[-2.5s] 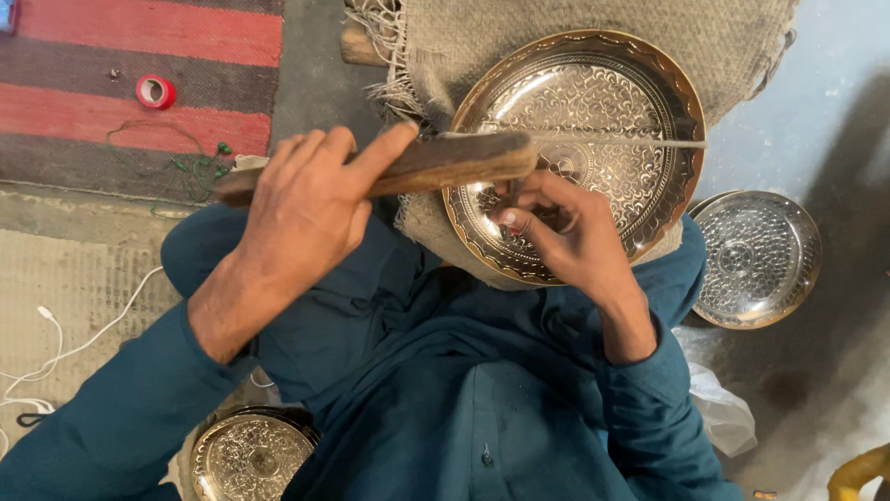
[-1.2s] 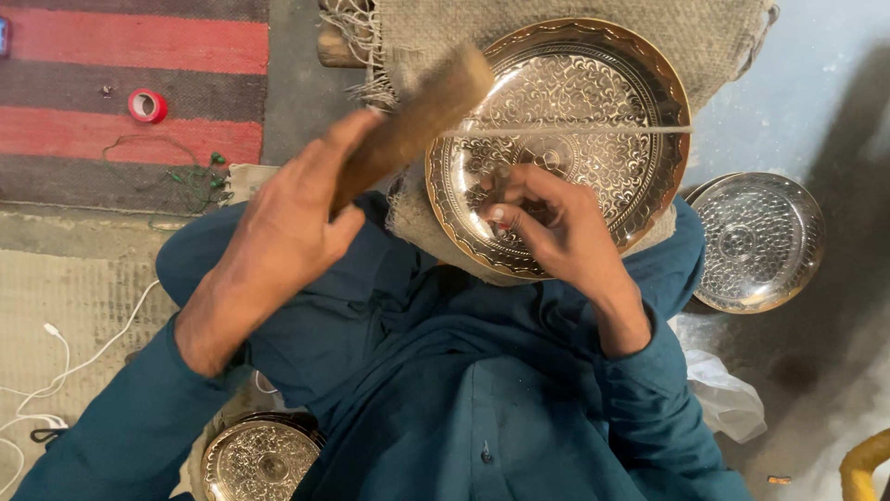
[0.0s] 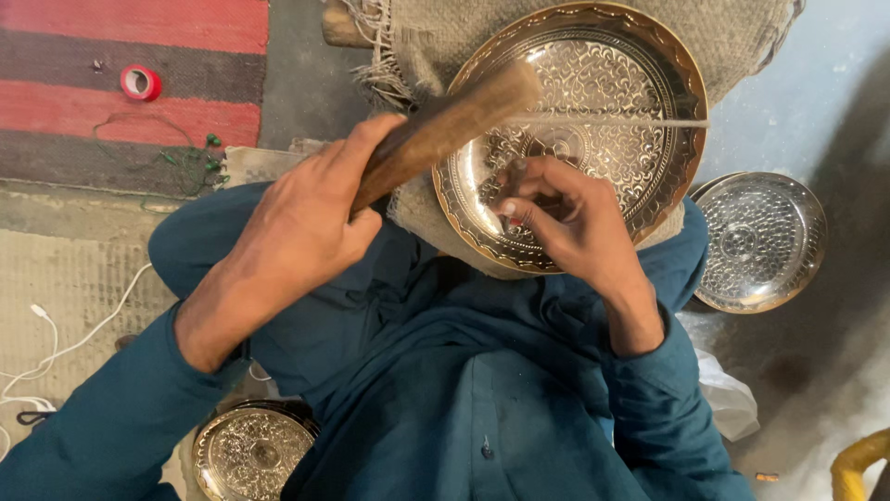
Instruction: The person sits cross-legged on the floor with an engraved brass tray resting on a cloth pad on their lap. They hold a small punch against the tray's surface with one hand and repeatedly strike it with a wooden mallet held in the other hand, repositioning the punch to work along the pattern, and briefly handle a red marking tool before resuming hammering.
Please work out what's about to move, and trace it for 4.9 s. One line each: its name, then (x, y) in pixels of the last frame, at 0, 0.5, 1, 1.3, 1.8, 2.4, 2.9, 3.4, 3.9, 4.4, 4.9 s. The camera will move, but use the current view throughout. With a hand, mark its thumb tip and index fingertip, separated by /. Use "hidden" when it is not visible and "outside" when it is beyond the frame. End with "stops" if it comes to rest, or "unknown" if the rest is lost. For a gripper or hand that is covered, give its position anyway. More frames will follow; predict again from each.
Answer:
wooden stick mallet: (414, 146) (376, 168) (373, 168) (376, 162) (376, 165) (396, 146) (384, 186) (389, 172) (396, 203) stops
small metal punch: (515, 181) (511, 186) (511, 185) (509, 185) (509, 186) (509, 191) (508, 196) (507, 198) (507, 202) (505, 205) (507, 212)
left hand: (369, 208)/(393, 117) (349, 192)/(393, 122) (352, 189)/(395, 121) (347, 184)/(389, 110) (347, 183)/(389, 114) (364, 205)/(374, 124) (354, 217)/(391, 138) (376, 230)/(374, 138) (365, 241)/(393, 163) (367, 236)/(383, 160) (362, 237)/(375, 170)
right hand: (506, 208)/(505, 181) (508, 208)/(506, 181) (509, 207)/(505, 184) (509, 210)/(505, 184) (508, 214)/(501, 185) (506, 219)/(498, 189) (505, 224)/(492, 192) (510, 221)/(502, 198) (514, 222)/(506, 198) stops

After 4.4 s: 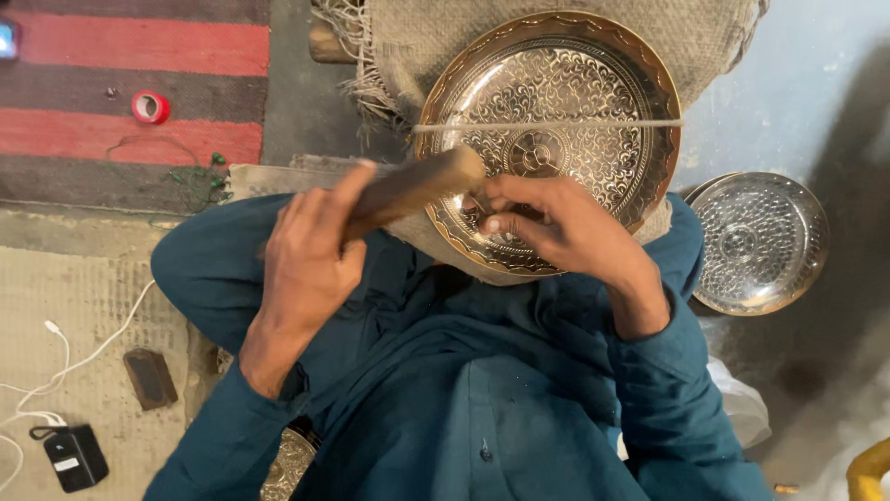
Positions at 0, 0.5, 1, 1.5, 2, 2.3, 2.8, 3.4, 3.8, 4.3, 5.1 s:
wooden stick mallet: (381, 203) (376, 203) (366, 183) (360, 168) (351, 157) (361, 196) (349, 160) (370, 172) (363, 188) (329, 149) (357, 386)
small metal punch: (483, 203) (485, 210) (493, 190) (496, 185) (488, 190) (488, 190) (485, 191) (484, 190) (485, 190) (487, 191) (517, 277)
left hand: (353, 239)/(363, 164) (347, 240)/(354, 173) (365, 244)/(349, 171) (357, 226)/(340, 151) (359, 223)/(338, 142) (330, 233)/(361, 154) (357, 227)/(333, 142) (345, 223)/(350, 140) (336, 225)/(363, 149) (351, 212)/(334, 152) (350, 370)/(362, 339)
right hand: (494, 221)/(479, 203) (495, 225)/(478, 200) (495, 215)/(484, 186) (493, 206)/(483, 180) (484, 214)/(477, 186) (484, 214)/(477, 191) (487, 212)/(480, 192) (493, 209)/(483, 185) (490, 212)/(482, 189) (494, 212)/(483, 187) (522, 334)/(506, 300)

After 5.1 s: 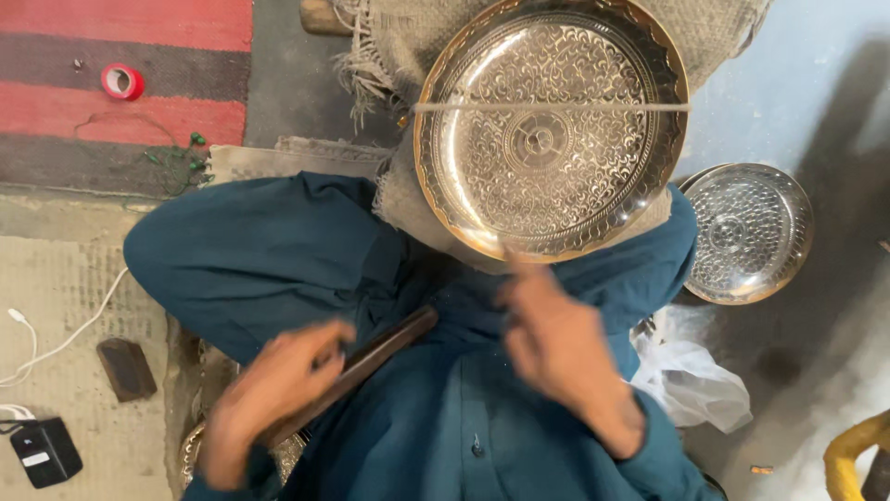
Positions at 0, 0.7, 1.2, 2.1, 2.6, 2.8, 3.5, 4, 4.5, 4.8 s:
wooden stick mallet: (348, 376) (368, 357) (368, 357) (369, 342) (341, 350) (294, 305) (316, 219) (309, 116) (301, 102) (340, 63)
small metal punch: (517, 264) (645, 233) (688, 194) (829, 138) (743, 125) (564, 153) (478, 135) stops
thin beige cord: (551, 106) (556, 115) (552, 145) (561, 83) stops
left hand: (341, 360)/(353, 328) (450, 211)/(431, 175) (434, 146)/(428, 99) (379, 334)/(373, 315) (332, 355)/(332, 337) (304, 328)/(293, 302) (332, 256)/(313, 211) (300, 158)/(325, 56) (294, 123)/(347, 34) (307, 132)/(343, 24)
right hand: (522, 322)/(506, 288) (633, 256)/(628, 243) (686, 192)/(682, 190) (822, 128)/(829, 115) (720, 134)/(741, 104) (552, 172)/(567, 160) (464, 159)/(465, 130) (465, 161)/(468, 137) (465, 162)/(466, 137) (464, 161)/(462, 128)

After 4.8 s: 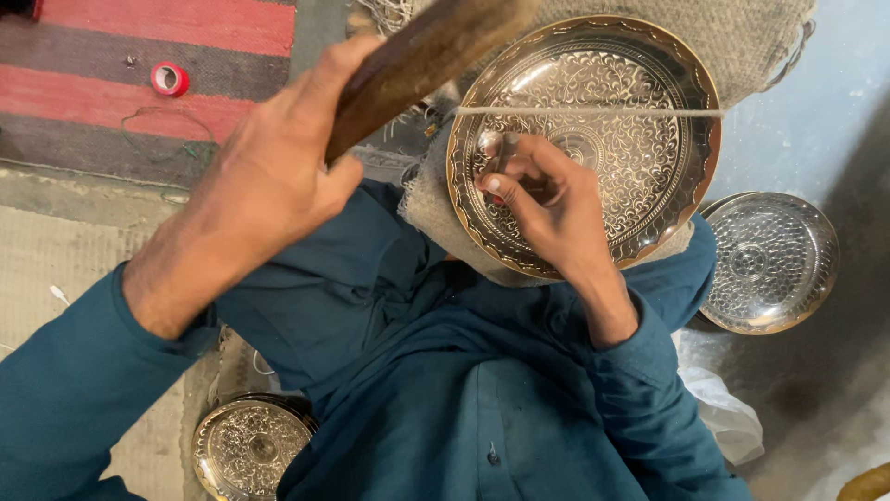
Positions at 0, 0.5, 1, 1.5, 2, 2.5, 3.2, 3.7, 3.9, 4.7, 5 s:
wooden stick mallet: (382, 90) (353, 131) (344, 132) (369, 91) (351, 141) (374, 176) (367, 160) (397, 122) (394, 119) (389, 194) (389, 183)
small metal punch: (503, 157) (501, 164) (501, 163) (503, 160) (504, 163) (501, 170) (497, 177) (497, 174) (497, 174) (483, 180) (485, 183)
left hand: (346, 149)/(388, 56) (326, 137)/(385, 66) (320, 150)/(375, 81) (343, 166)/(361, 60) (325, 155)/(374, 81) (363, 242)/(360, 160) (352, 191)/(390, 108) (361, 172)/(399, 93) (358, 176)/(391, 91) (386, 251)/(371, 171) (375, 235)/(358, 152)
right hand: (488, 181)/(489, 150) (491, 184)/(490, 153) (490, 185)/(490, 162) (491, 184)/(494, 156) (492, 183)/(493, 152) (495, 195)/(493, 156) (488, 194)/(490, 168) (489, 199)/(490, 165) (490, 200)/(493, 168) (485, 206)/(478, 185) (488, 208)/(483, 187)

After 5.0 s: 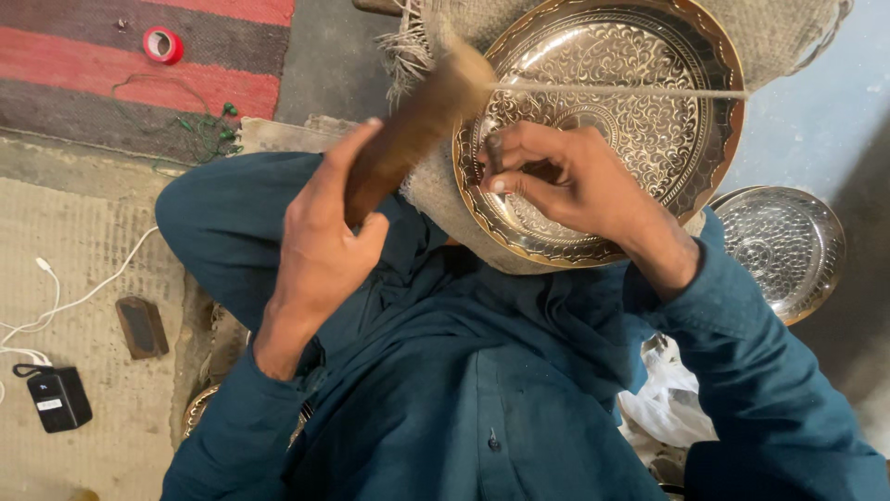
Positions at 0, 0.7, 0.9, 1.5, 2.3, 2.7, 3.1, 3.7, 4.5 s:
wooden stick mallet: (395, 150) (399, 138) (400, 144) (395, 154) (397, 167) (377, 148) (393, 155) (372, 167) (401, 174)
small metal punch: (494, 159) (494, 158) (493, 161) (495, 168) (495, 170) (506, 152) (513, 157) (504, 164) (522, 165)
left hand: (376, 210)/(361, 120) (364, 183)/(379, 88) (364, 184)/(382, 99) (361, 188)/(387, 105) (359, 198)/(370, 117) (349, 206)/(350, 125) (362, 211)/(367, 126) (335, 211)/(359, 126) (387, 234)/(381, 163)
right hand: (496, 186)/(492, 163) (496, 183)/(481, 164) (501, 184)/(490, 161) (496, 185)/(491, 170) (498, 188)/(491, 174) (503, 175)/(496, 156) (504, 186)/(505, 153) (511, 188)/(510, 184) (519, 191)/(516, 163)

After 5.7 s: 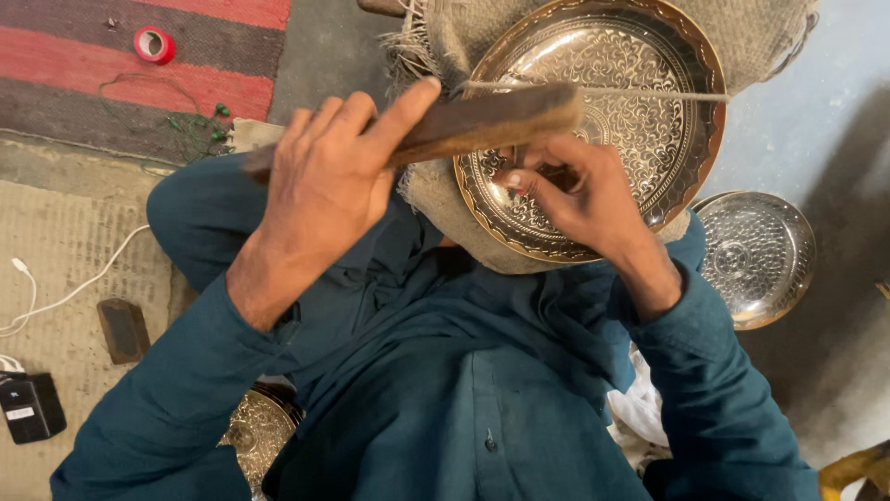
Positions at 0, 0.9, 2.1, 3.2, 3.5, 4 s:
wooden stick mallet: (417, 135) (406, 142) (426, 131) (421, 127) (431, 100) (423, 139)
left hand: (387, 154)/(428, 77) (379, 170)/(417, 84) (392, 176)/(416, 91) (390, 150)/(426, 75) (398, 155)/(428, 78) (395, 161)/(426, 84)

